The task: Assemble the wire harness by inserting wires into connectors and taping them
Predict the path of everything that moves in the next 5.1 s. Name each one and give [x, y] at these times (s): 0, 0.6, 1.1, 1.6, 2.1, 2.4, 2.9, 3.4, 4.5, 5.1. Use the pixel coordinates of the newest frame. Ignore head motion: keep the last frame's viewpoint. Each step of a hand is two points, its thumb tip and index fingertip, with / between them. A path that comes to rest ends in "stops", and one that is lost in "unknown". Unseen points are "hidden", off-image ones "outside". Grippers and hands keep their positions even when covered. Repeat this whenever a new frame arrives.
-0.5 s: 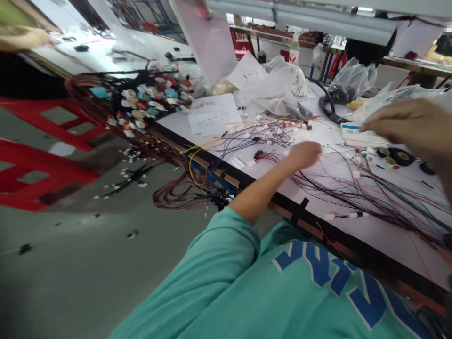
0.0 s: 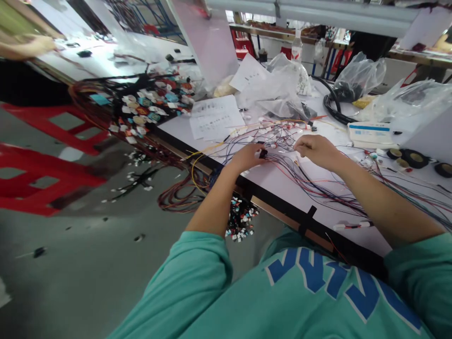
wire harness with black multi-pin connector: [263, 153] [289, 167] [295, 171] [300, 175] [303, 166] [294, 133] [264, 142] [261, 151] [263, 153] [266, 154]
left hand: [265, 161]/[265, 152] [294, 183]/[288, 161] [304, 187]/[293, 166] [308, 190]/[296, 167] [309, 181]/[299, 159] [300, 140]/[293, 129] [262, 146]/[266, 138] [262, 157]/[262, 156] [268, 157]/[268, 155] [272, 158]/[271, 158]
right hand: [299, 149]/[294, 155] [311, 162]/[305, 169] [312, 167]/[307, 174] [307, 171]/[303, 180] [302, 178]/[297, 160] [312, 170]/[303, 167] [331, 168]/[325, 169] [293, 141]/[292, 144] [303, 145]/[299, 148] [310, 132]/[306, 129]

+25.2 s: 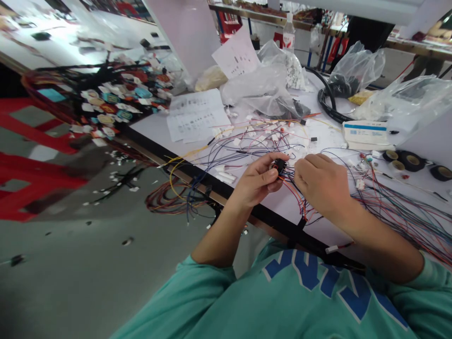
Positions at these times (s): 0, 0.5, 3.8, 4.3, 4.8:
wire harness with black multi-pin connector: [279, 167] [282, 171] hidden [243, 178] [243, 178]
long thin wires with white plug: outside outside outside [431, 199] outside
right hand: [299, 166]/[293, 175] [293, 168]/[288, 176] [332, 195]/[321, 186] [429, 198]/[417, 195] [449, 210]/[437, 204]

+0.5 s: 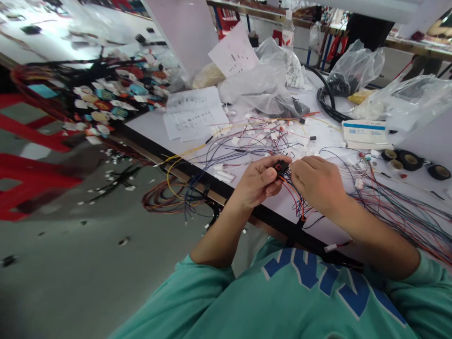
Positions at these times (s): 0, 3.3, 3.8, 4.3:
wire harness with black multi-pin connector: [281, 169] hidden [242, 177] [242, 177]
long thin wires with white plug: hidden outside [430, 198] outside
right hand: [292, 167]/[287, 175] [331, 194]/[320, 185] [426, 197]/[415, 194] [445, 209]/[434, 203]

